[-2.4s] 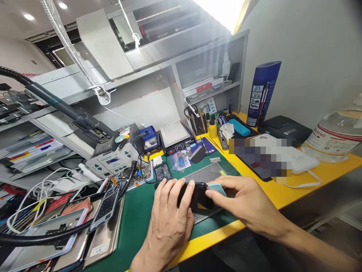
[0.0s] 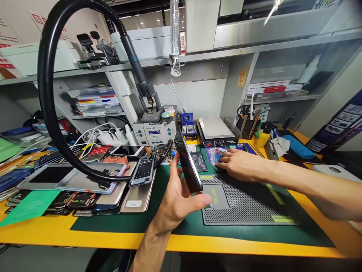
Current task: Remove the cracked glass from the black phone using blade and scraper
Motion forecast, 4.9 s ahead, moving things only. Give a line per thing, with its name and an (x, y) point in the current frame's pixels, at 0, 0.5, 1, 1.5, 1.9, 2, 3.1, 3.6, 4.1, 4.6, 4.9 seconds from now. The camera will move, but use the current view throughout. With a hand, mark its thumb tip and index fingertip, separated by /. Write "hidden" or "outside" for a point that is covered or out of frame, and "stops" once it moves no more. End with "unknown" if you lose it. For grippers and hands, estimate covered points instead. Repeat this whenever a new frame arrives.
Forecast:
black phone with cracked glass: (188, 162) (189, 161) (189, 162) (166, 154) (192, 177) (196, 177) (211, 176) (212, 179) (213, 180) (207, 194) (209, 199)
small teal scraper blade: (209, 204) (201, 198) (196, 194) (191, 191) (209, 179) (215, 175) (262, 208) (245, 226) (245, 230) (265, 209) (258, 196)
thin clear plastic card: hidden (235, 203) (247, 203) (253, 186) (253, 186) (253, 186) (253, 186) (253, 186) (253, 186) (253, 186) hidden
left hand: (210, 196)/(182, 153) (213, 195)/(182, 152) (216, 193)/(184, 152) (164, 171)/(167, 157) (182, 183)/(185, 166) (187, 181)/(189, 164) (196, 174)/(216, 166) (200, 183)/(214, 168) (203, 185)/(216, 168) (205, 218)/(205, 170) (207, 225)/(200, 172)

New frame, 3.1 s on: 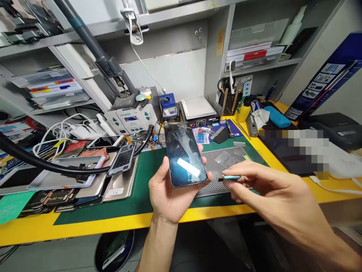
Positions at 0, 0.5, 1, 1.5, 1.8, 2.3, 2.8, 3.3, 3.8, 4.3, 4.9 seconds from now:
black phone with cracked glass: (184, 155) (183, 158) (183, 158) (175, 173) (177, 177) (177, 177) (181, 178) (185, 174) (190, 178) (187, 176) (192, 172)
small teal scraper blade: (230, 178) (217, 196) (217, 199) (232, 178) (225, 166) (225, 166) (222, 165) (219, 161) (224, 164) stops
left hand: (168, 155)/(189, 144) (169, 163)/(188, 146) (169, 164)/(188, 146) (166, 195)/(176, 150) (169, 201)/(171, 152) (179, 207)/(173, 153) (189, 210)/(181, 153) (187, 201)/(197, 157) (186, 202)/(195, 159) (179, 194)/(190, 156) (187, 188)/(195, 153)
right hand: (226, 185)/(224, 180) (236, 197)/(211, 189) (239, 200)/(212, 193) (223, 176)/(228, 194) (225, 163)/(227, 184) (222, 165)/(228, 183) (226, 170)/(238, 185) (222, 164)/(214, 173) (222, 163)/(218, 181) (228, 169)/(227, 185) (222, 165)/(241, 186)

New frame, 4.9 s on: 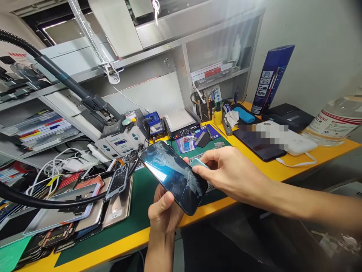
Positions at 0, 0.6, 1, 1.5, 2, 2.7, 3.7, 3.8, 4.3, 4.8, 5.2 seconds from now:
small teal scraper blade: (197, 165) (195, 166) (197, 178) (196, 179) (195, 182) (200, 175) (197, 179) (198, 178) (195, 180) stops
left hand: (169, 189)/(176, 160) (153, 182)/(170, 158) (152, 178)/(172, 159) (151, 178)/(174, 160) (152, 177)/(178, 162) (157, 183)/(175, 161) (153, 177)/(174, 158) (154, 177)/(175, 159) (152, 178)/(174, 163) (156, 177)/(183, 163) (159, 177)/(189, 163)
right hand: (195, 165)/(212, 179) (189, 171)/(193, 178) (185, 171)/(190, 184) (186, 173)/(194, 188) (185, 175)/(190, 190) (194, 183)/(207, 193) (185, 177)/(195, 191) (187, 175)/(193, 191) (186, 177)/(188, 194) (187, 175)/(192, 192) (186, 174)/(197, 189)

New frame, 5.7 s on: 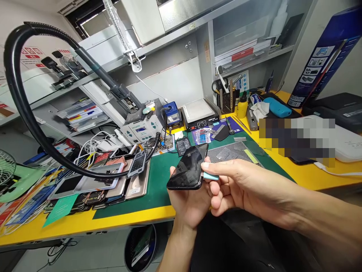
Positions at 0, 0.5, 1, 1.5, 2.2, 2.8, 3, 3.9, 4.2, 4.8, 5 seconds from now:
black phone with cracked glass: (188, 168) (191, 167) (189, 165) (162, 167) (167, 158) (165, 160) (164, 160) (168, 161) (171, 159) stops
small teal scraper blade: (210, 177) (213, 177) (210, 169) (183, 165) (184, 157) (182, 159) (181, 159) hidden hidden hidden hidden
thin clear plastic card: hidden hidden hidden (229, 160) (217, 159) (189, 177) (190, 176) (203, 184) (206, 187) (208, 192) (209, 191)
left hand: (174, 165)/(209, 159) (176, 164)/(205, 156) (174, 163)/(196, 152) (146, 166)/(163, 151) (153, 160)/(163, 147) (152, 160)/(161, 147) (151, 161)/(160, 147) (163, 168)/(174, 154) (164, 166)/(175, 151) (156, 163)/(167, 148) (156, 163)/(169, 147)
right hand: (202, 167)/(208, 186) (205, 166)/(210, 185) (206, 161)/(215, 178) (222, 144)/(235, 153) (211, 164)/(212, 164) (197, 175)/(185, 169) (197, 176)/(187, 170) (200, 190)/(194, 175) (198, 193)/(197, 185) (190, 179)/(201, 187) (192, 178)/(203, 185)

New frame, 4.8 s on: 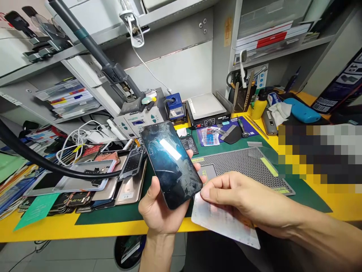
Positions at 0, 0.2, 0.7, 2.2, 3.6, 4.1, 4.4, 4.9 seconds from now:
black phone with cracked glass: (171, 164) (172, 164) (183, 164) (195, 167) (193, 166) (193, 168) (193, 174) (193, 178)
thin clear plastic card: (225, 219) (225, 217) (233, 214) (239, 220) (236, 215) (244, 213) (250, 220) (233, 214)
left hand: (155, 173)/(170, 150) (156, 172)/(173, 150) (168, 169)/(187, 153) (181, 171)/(205, 164) (179, 167)/(201, 162) (178, 165)/(200, 160) (177, 168)/(199, 163) (178, 170)/(197, 165)
right hand: (200, 197)/(214, 209) (202, 195)/(217, 206) (209, 198)/(230, 204) (215, 207)/(231, 215) (211, 198)/(221, 208) (216, 189)/(228, 203) (220, 189)/(236, 209) (221, 193)/(230, 212)

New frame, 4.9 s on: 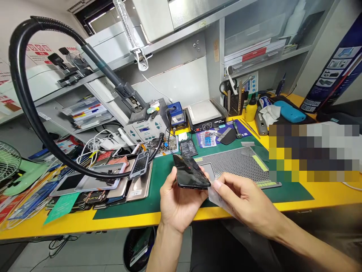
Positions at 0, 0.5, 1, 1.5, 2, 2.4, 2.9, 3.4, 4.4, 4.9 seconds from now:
black phone with cracked glass: (191, 172) (193, 173) (194, 172) (193, 170) (195, 170) (194, 170) (196, 171) (193, 179) (198, 170) (197, 169)
small teal scraper blade: hidden hidden hidden hidden hidden (221, 188) (224, 185) (225, 186) (220, 181) (220, 180)
thin clear plastic card: (223, 199) (219, 188) hidden hidden hidden hidden (229, 192) (230, 228) (229, 214) (226, 212)
left hand: (178, 166)/(194, 161) (184, 166)/(193, 166) (187, 164)/(197, 164) (185, 163)/(196, 164) (185, 160)/(195, 164) (182, 161)/(194, 164) (180, 164)/(196, 161) (175, 182)/(202, 163) (185, 171)/(207, 169) (184, 171)/(207, 169)
right hand: (212, 182)/(221, 199) (223, 192)/(213, 192) (223, 186)/(225, 192) (222, 187)/(224, 196) (222, 187)/(216, 182) (230, 188)/(219, 180) (237, 199)/(224, 190) (224, 211)/(217, 202) (213, 193)/(228, 210) (212, 193)/(226, 212)

